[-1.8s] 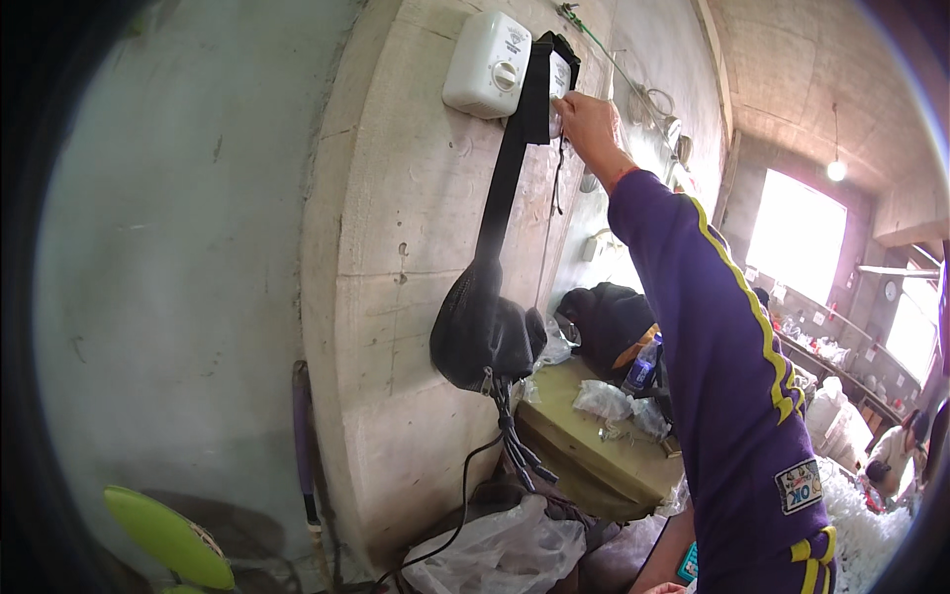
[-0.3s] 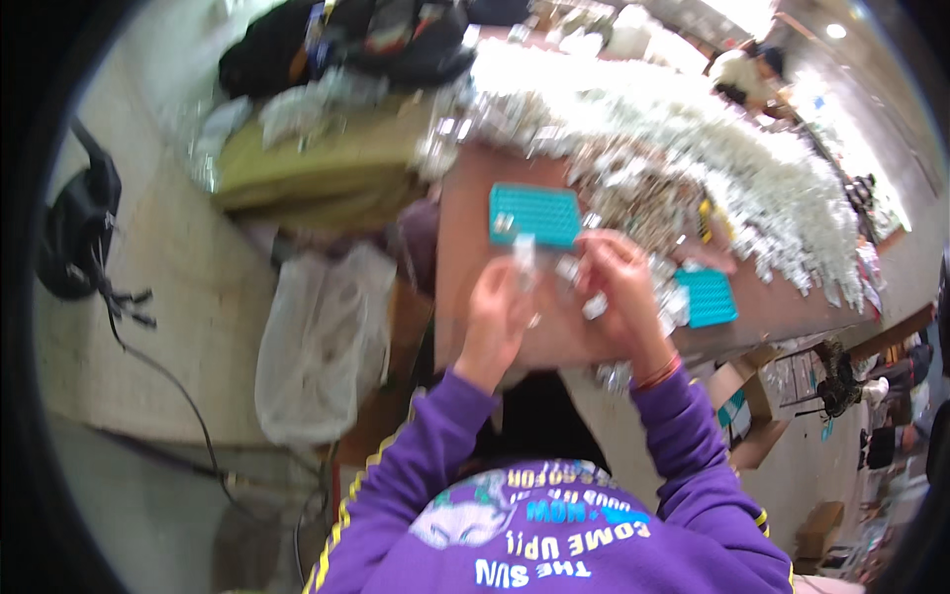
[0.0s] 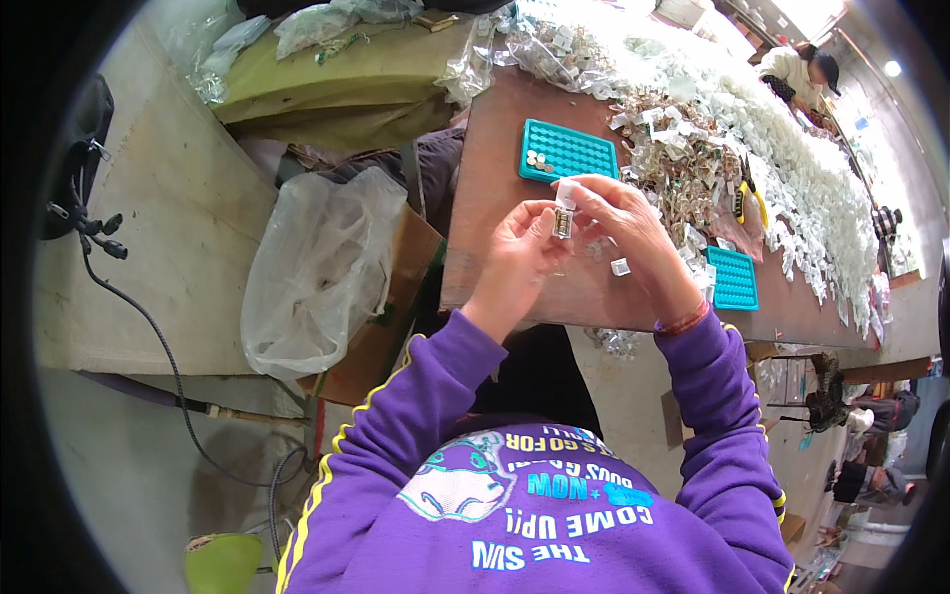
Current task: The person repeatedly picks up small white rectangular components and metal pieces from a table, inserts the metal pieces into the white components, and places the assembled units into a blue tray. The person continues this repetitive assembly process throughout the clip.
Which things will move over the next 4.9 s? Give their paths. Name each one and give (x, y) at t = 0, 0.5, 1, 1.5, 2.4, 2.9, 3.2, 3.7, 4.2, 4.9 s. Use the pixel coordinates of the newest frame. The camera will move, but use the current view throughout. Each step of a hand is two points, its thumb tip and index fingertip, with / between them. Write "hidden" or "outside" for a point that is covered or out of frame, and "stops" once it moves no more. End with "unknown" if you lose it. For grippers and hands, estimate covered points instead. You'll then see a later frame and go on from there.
left hand: (542, 208)/(554, 206) (526, 206)/(548, 203) (561, 219)/(563, 210) (565, 222)/(559, 215) (531, 205)/(542, 198) (549, 212)/(546, 202) (550, 212)/(551, 202) (540, 207)/(547, 198) (555, 214)/(567, 207) (558, 215)/(571, 211)
right hand: (572, 192)/(559, 192) (561, 232)/(550, 204) (575, 232)/(567, 201) (578, 237)/(566, 206) (614, 221)/(610, 198) (602, 265)/(603, 259) (596, 262)/(598, 256) (603, 238)/(603, 229) (604, 216)/(601, 214) (583, 229)/(587, 226)

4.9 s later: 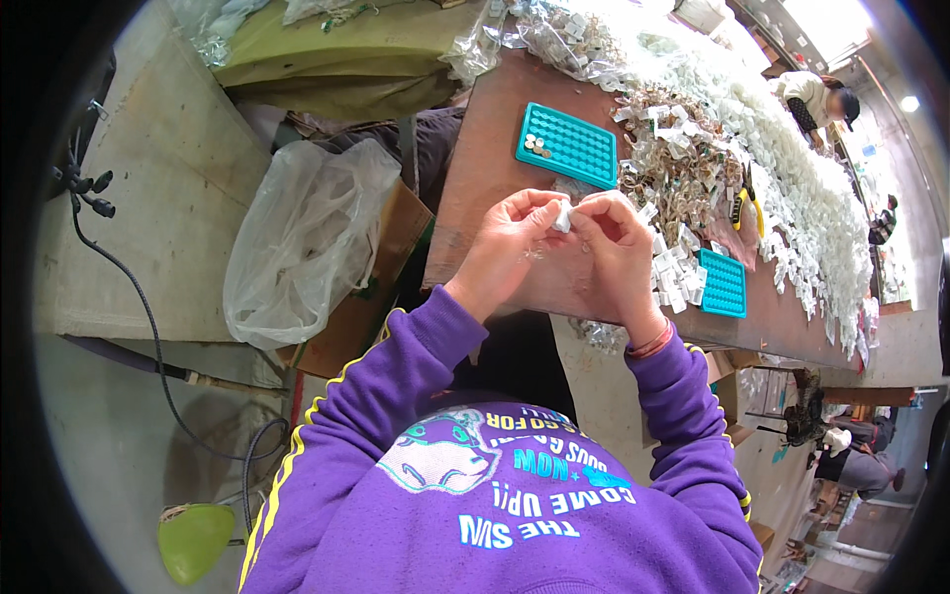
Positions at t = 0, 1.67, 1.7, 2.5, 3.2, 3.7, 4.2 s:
white hinged plastic battery case: hidden hidden hidden hidden (639, 163) (639, 166) (586, 248)
coiled LED wire with circuit board: hidden hidden hidden hidden (740, 171) (730, 192) (729, 191)
left hand: (550, 200)/(563, 198) (643, 96)/(658, 75) (649, 98)/(653, 79) (657, 107)/(653, 98) (641, 171)/(639, 152) (628, 152)/(613, 146) (590, 245)/(597, 240)
right hand: (574, 216)/(578, 214) (633, 311)/(633, 307) (635, 312)/(635, 308) (717, 196)/(725, 189) (746, 144)/(754, 127) (748, 157)/(749, 145) (738, 158)/(734, 158)

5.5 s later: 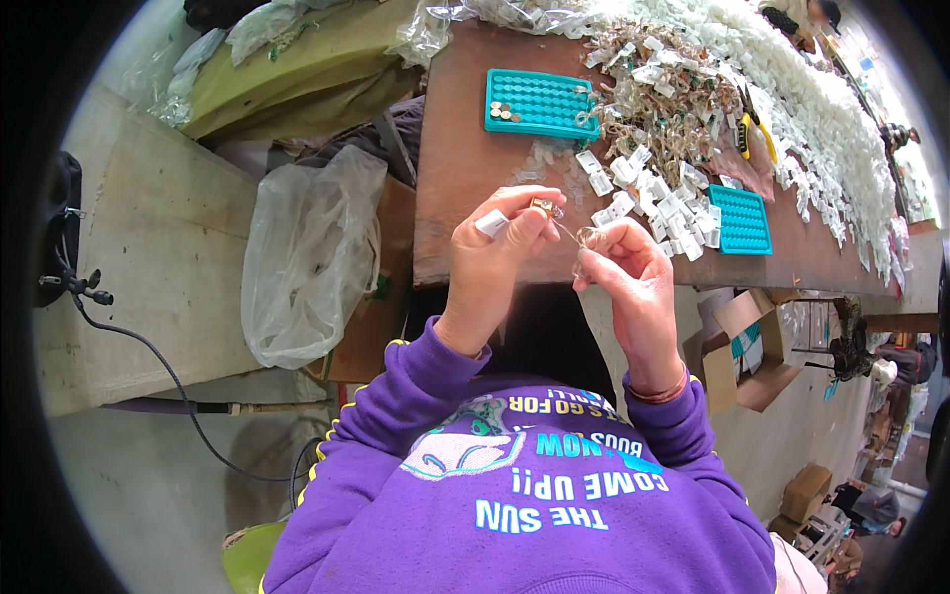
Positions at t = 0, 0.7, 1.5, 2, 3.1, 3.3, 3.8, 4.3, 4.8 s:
white hinged plastic battery case: (491, 223) (506, 223) (523, 225) (522, 229) (546, 217) (568, 248) (541, 206) (541, 209) (527, 196)
coiled LED wire with circuit board: (561, 223) (564, 230) (572, 240) (578, 220) (564, 287) (561, 330) hidden hidden hidden
left hand: (535, 210)/(548, 189) (551, 217)/(566, 207) (564, 224)/(585, 228) (568, 224)/(572, 211) (552, 248)/(537, 229) (563, 280)/(553, 257) (547, 232)/(532, 221) (543, 236)/(533, 225) (506, 201)/(519, 201)
right hand: (583, 257)/(589, 249) (586, 244)/(569, 237) (585, 252)/(579, 257) (583, 242)/(589, 226) (563, 247)/(558, 245) (569, 273)/(575, 262) (566, 249)/(561, 249) (561, 248)/(564, 246) (537, 242)/(536, 237)

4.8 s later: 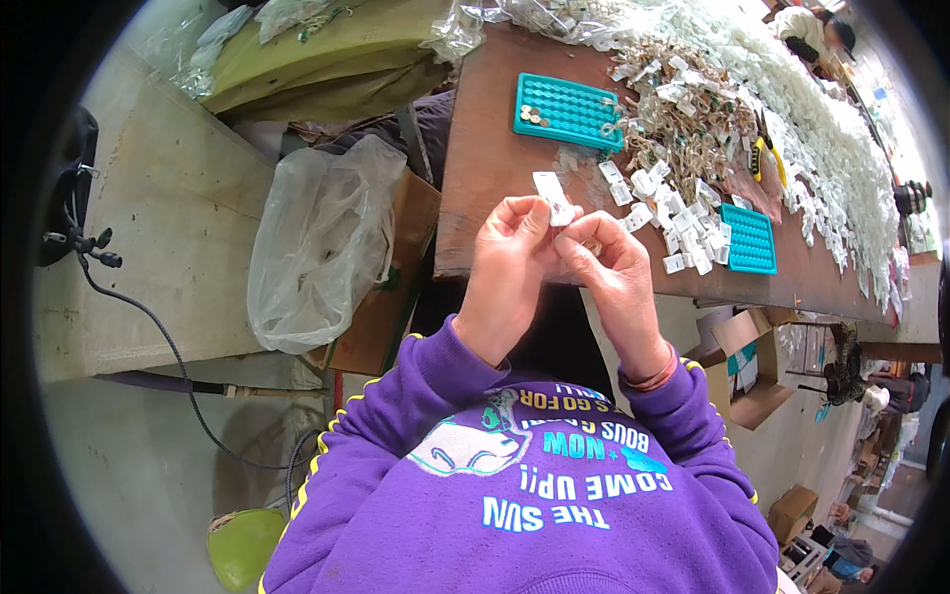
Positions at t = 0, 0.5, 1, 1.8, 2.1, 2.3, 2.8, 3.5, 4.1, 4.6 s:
white hinged plastic battery case: (554, 199) (503, 143) (510, 144) (512, 144) (513, 144) (513, 143) (527, 147) stops
coiled LED wire with circuit board: hidden (514, 209) (534, 205) (532, 210) (538, 209) (539, 209) (547, 217) (538, 221) (539, 210) (542, 219)
silver button cell battery: hidden hidden hidden hidden hidden hidden hidden (537, 121) (538, 121) (524, 153)
left hand: (533, 202)/(544, 203) (487, 147)/(499, 144) (491, 151)/(504, 145) (493, 153)/(504, 146) (496, 152)/(504, 146) (497, 153)/(506, 147) (511, 157)/(519, 150) stops
right hand: (560, 244)/(559, 239) (541, 105)/(542, 100) (536, 97)/(535, 87) (532, 105)/(533, 103) (530, 109)/(534, 103) (540, 111)/(544, 101) (539, 163)/(545, 157) (539, 174)/(528, 154) (549, 120)/(551, 118) (533, 155)/(538, 146)

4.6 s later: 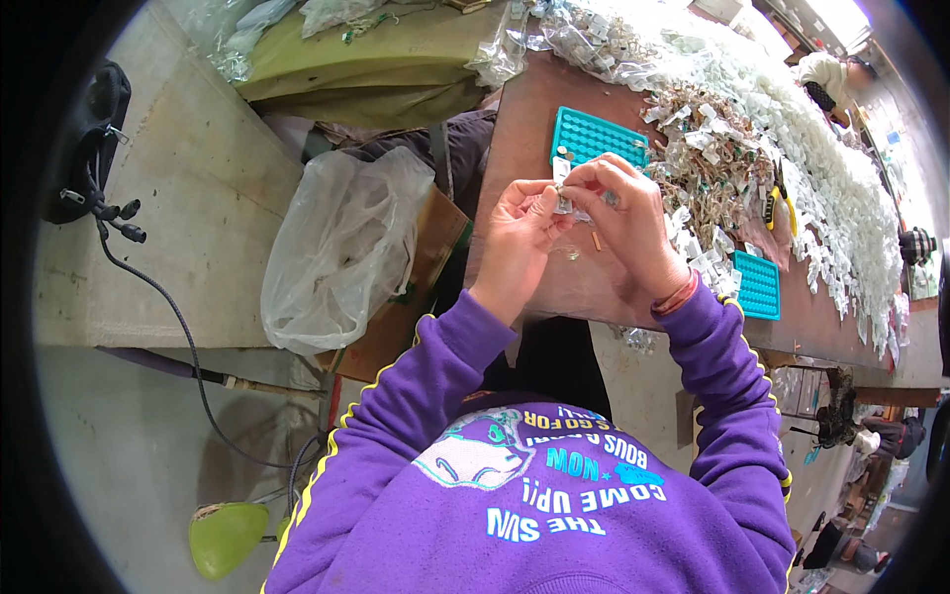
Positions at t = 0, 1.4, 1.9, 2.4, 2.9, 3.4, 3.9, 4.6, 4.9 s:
white hinged plastic battery case: (561, 186) (596, 231) (556, 202) (544, 203) (561, 215) (571, 216) (575, 226) stops
coiled LED wire with circuit board: (570, 252) (593, 269) (574, 251) (563, 255) (565, 272) (567, 275) stops
left hand: (543, 188)/(553, 185) (574, 218)/(600, 216) (543, 198)/(555, 184) (522, 199)/(538, 183) (542, 206)/(556, 193) (552, 202)/(568, 199) (561, 208)/(574, 206) (561, 209)/(576, 212) (562, 211)/(578, 213)
right hand: (569, 191)/(574, 183) (599, 255)/(604, 222) (642, 206)/(640, 187) (599, 234)/(606, 230) (617, 208)/(614, 207) (590, 216)/(593, 211) (592, 224)/(596, 220) stops

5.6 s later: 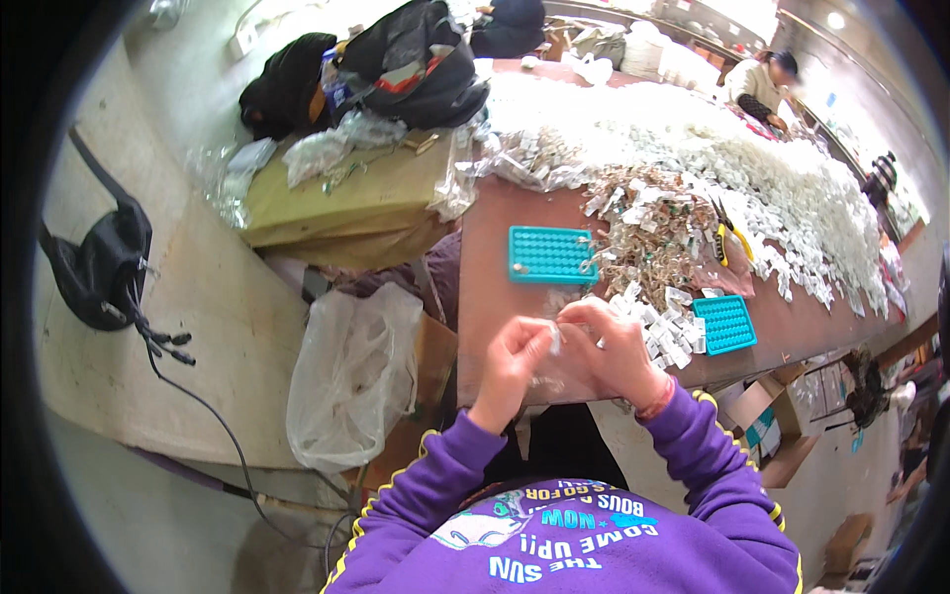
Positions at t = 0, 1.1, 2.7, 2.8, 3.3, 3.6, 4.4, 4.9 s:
white hinged plastic battery case: hidden (599, 203) (572, 303) (571, 304) (520, 305) (533, 324) (524, 341) (533, 344)
coiled LED wire with circuit board: hidden hidden (573, 335) (573, 336) (588, 325) (586, 350) (588, 359) (590, 378)
left hand: (550, 342)/(554, 337) (554, 358)/(558, 341) (565, 317)/(556, 301) (563, 317)/(555, 302) (513, 305)/(517, 292) (554, 325)/(563, 312) (568, 339)/(566, 324) (579, 347)/(577, 335)
right hand: (569, 331)/(573, 321) (617, 203)/(609, 196) (582, 309)/(572, 294) (582, 308)/(573, 295) (597, 306)/(582, 289) (584, 326)/(576, 318) (591, 347)/(586, 358) (593, 364)/(593, 372)

